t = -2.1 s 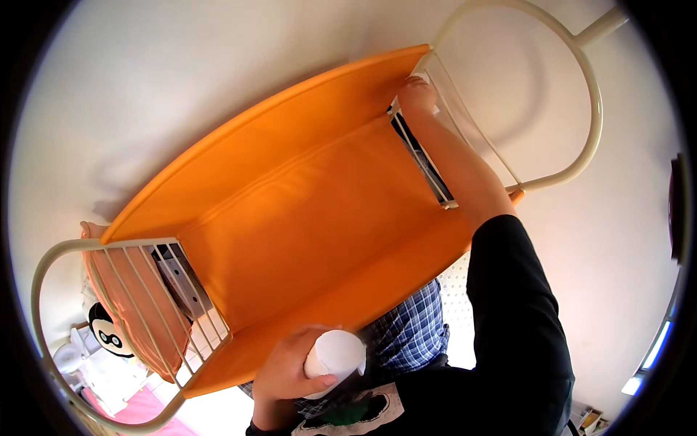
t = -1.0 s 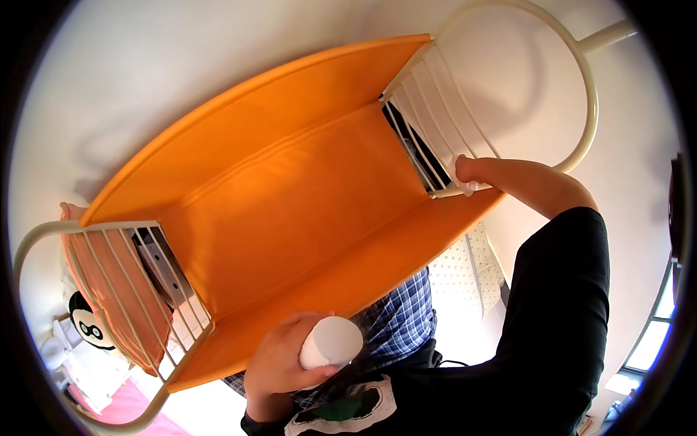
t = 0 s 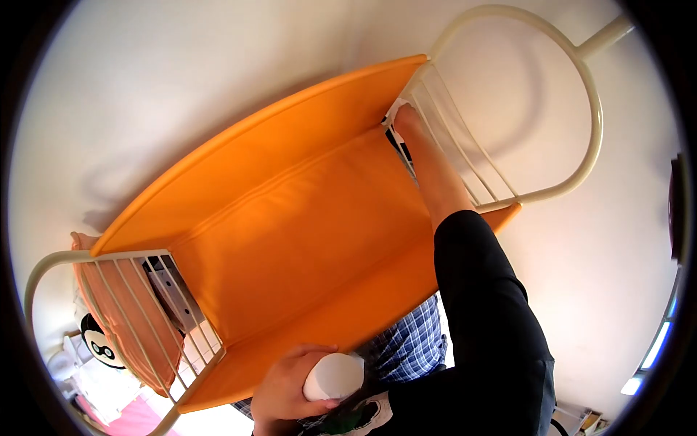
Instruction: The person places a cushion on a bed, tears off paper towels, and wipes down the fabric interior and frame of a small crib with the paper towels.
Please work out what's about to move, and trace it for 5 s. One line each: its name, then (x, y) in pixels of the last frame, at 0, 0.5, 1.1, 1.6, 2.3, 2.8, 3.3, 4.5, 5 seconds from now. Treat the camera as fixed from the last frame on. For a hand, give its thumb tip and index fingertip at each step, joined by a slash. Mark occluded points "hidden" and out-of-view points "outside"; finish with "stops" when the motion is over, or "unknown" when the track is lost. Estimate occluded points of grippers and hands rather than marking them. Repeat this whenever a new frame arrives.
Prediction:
white paper towel roll: (331, 379) (329, 382) (331, 384) (329, 383) (330, 384) (330, 383) (328, 377) (336, 377) (352, 387)
crumpled white paper towel sheet: (396, 109) (429, 165) (407, 152) (390, 134) (444, 210) (393, 146) (393, 128) (326, 209) (220, 281)
left hand: (343, 402)/(331, 353) (342, 405)/(333, 359) (345, 405)/(335, 360) (340, 408)/(335, 354) (340, 411)/(334, 357) (341, 403)/(333, 357) (336, 408)/(333, 357) (347, 399)/(335, 347) (361, 408)/(343, 367)
right hand: (396, 116)/(404, 112) (423, 161)/(426, 157) (416, 172)/(417, 163) (389, 123)/(399, 120) (454, 214)/(450, 211) (398, 166)/(396, 152) (392, 130)/(394, 131) (323, 205)/(308, 205) (211, 261)/(194, 271)

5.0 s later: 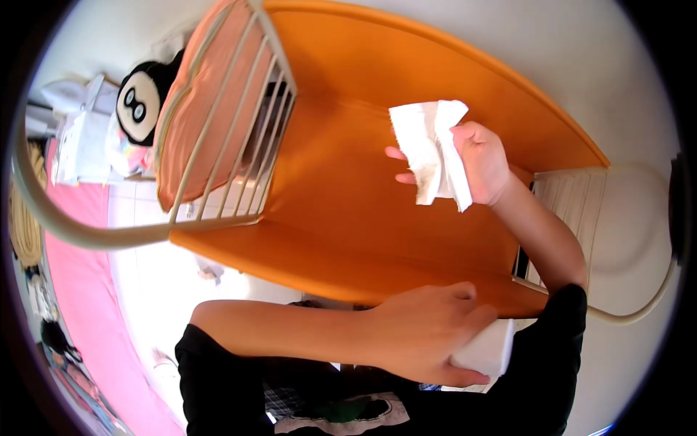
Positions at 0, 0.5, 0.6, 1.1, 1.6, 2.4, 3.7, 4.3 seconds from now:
white paper towel roll: (479, 351) (242, 352) (204, 323) (178, 291) (198, 279) (202, 289) (228, 351) (280, 336)
crumpled white paper towel sheet: (432, 153) (362, 327) (311, 374) (222, 293) hidden hidden hidden hidden
white paper towel sheet with ragged edge: hidden hidden hidden hidden hidden (205, 278) (489, 140) (300, 59)
left hand: (470, 380)/(484, 326) (252, 363)/(267, 341) (204, 314)/(224, 309) (159, 292)/(174, 276) (188, 277)/(197, 266) (183, 287)/(203, 263) (221, 399)/(274, 300) (291, 364)/(313, 306)
right hand: (456, 129)/(404, 119) (365, 331)/(338, 313) (330, 366)/(282, 357) (227, 290)/(222, 284) (210, 280)/(209, 262) (203, 271)/(200, 263) (538, 108)/(520, 103) (293, 82)/(295, 75)

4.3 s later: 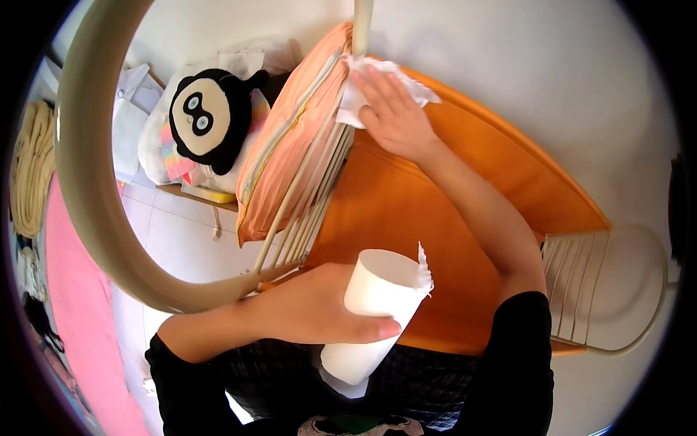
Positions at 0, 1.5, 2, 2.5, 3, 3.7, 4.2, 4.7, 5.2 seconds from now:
white paper towel roll: (374, 314) (378, 310) (379, 308) (379, 301) (379, 304) (381, 299) (379, 301) (376, 302) (375, 305)
white paper towel sheet with ragged edge: (381, 92) (404, 163) (395, 95) (397, 156) (422, 97) (499, 146) (422, 121) (405, 160) (468, 124)
left hand: (396, 331)/(399, 289) (392, 343)/(395, 296) (393, 345)/(399, 296) (398, 329)/(400, 286) (397, 331)/(400, 288) (399, 328)/(398, 288) (391, 337)/(390, 298) (400, 323)/(388, 277) (392, 328)/(387, 282)
right hand: (374, 110)/(375, 105) (398, 176)/(391, 166) (394, 114)/(380, 98) (393, 170)/(381, 160) (423, 117)/(398, 100) (491, 165)/(481, 151) (425, 132)/(407, 117) (405, 174)/(394, 163) (464, 138)/(452, 122)

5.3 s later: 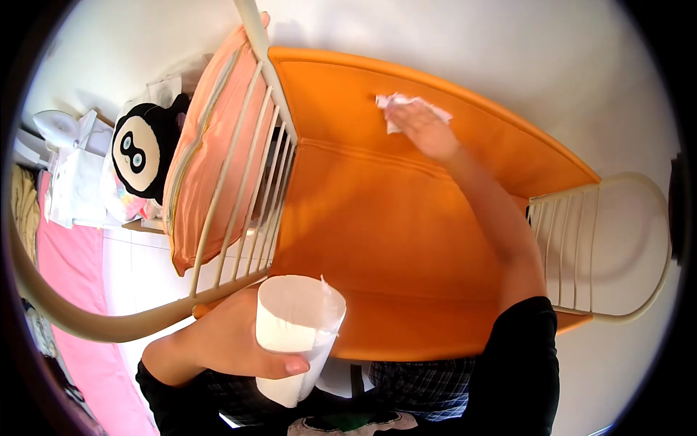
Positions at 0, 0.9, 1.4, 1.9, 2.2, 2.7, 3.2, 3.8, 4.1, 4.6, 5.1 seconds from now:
white paper towel roll: (297, 336) (290, 335) (294, 335) (292, 338) (290, 340) (288, 333) (508, 345) (510, 371) (502, 370) stops
white paper towel sheet with ragged edge: (409, 110) (429, 99) (509, 131) (423, 117) (397, 143) (412, 162) (523, 179) (426, 100) (467, 116) (506, 138) (443, 123)
left hand: (306, 368)/(314, 303) (294, 358)/(306, 301) (298, 360)/(309, 312) (297, 378)/(304, 311) (293, 386)/(304, 316) (290, 357)/(304, 307) (538, 370)/(505, 330) (547, 375)/(505, 379) (539, 381)/(490, 381) (541, 390)/(493, 384) (543, 392)/(504, 390)
right hand: (405, 129)/(389, 115) (436, 119)/(415, 105) (505, 146)/(495, 130) (424, 134)/(408, 121) (397, 158)/(382, 148) (420, 175)/(401, 165) (517, 196)/(508, 184) (427, 127)/(411, 106) (476, 135)/(462, 119) (506, 151)/(500, 136) (451, 139)/(437, 124)

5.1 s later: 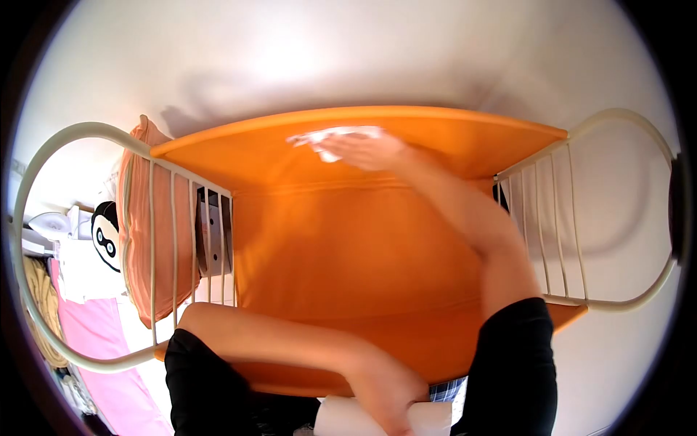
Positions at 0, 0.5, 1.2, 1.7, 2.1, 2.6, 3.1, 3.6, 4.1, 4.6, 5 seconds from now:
white paper towel roll: (383, 420) (393, 419) (398, 418) (398, 418) (420, 329) (333, 135) (327, 141) (322, 143) (326, 145) stops
white paper towel sheet with ragged edge: (335, 140) (346, 156) (409, 164) (390, 174) (491, 165) (545, 137) (550, 140) (496, 136) (523, 150) (491, 173) (508, 144)
left hand: outside/(402, 432) outside/(402, 420) outside/(411, 422) outside/(412, 422) (415, 359)/(432, 314) (351, 134)/(347, 121) (345, 141)/(349, 124) (342, 143)/(338, 127) (342, 148)/(342, 120) (351, 149)/(347, 114) (346, 145)/(348, 122)
right hand: (352, 152)/(326, 144) (352, 170)/(333, 162) (406, 181)/(388, 170) (391, 193)/(377, 183) (490, 173)/(486, 162) (544, 135)/(543, 129) (558, 134)/(548, 131) (502, 120)/(505, 133) (533, 147)/(525, 137) (496, 166)/(492, 169) (519, 149)/(509, 127)

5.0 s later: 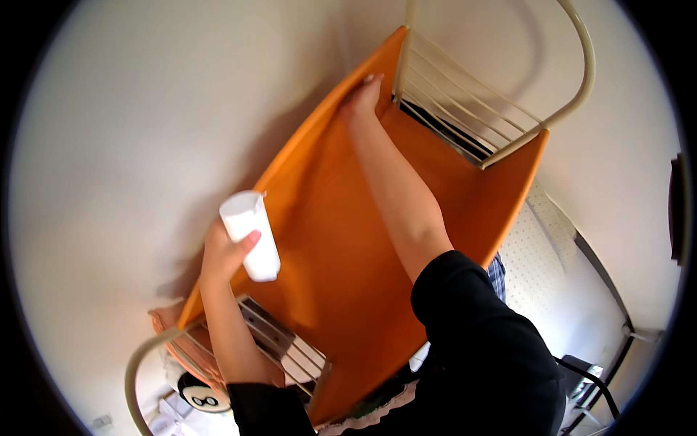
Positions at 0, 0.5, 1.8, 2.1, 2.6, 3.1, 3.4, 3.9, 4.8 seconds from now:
white paper towel roll: (252, 234) (252, 238) (251, 238) (253, 236) (252, 236) (253, 236) (252, 235) (252, 234) (352, 388)
white paper towel sheet with ragged edge: (371, 80) (364, 86) (338, 112) (347, 145) (327, 125) (309, 136) (326, 147) (312, 167) (287, 207)
left hand: (258, 231)/(250, 207) (259, 233)/(252, 214) (258, 231)/(254, 210) (261, 230)/(253, 209) (257, 227)/(253, 208) (257, 226)/(254, 205) (256, 227)/(254, 206) (255, 224)/(251, 207) (367, 410)/(344, 369)
right hand: (381, 75)/(360, 66) (365, 81)/(353, 73) (335, 110)/(325, 101) (342, 138)/(347, 134) (321, 122)/(304, 116) (311, 119)/(294, 111) (320, 142)/(307, 139) (304, 160)/(285, 163) (286, 197)/(268, 191)

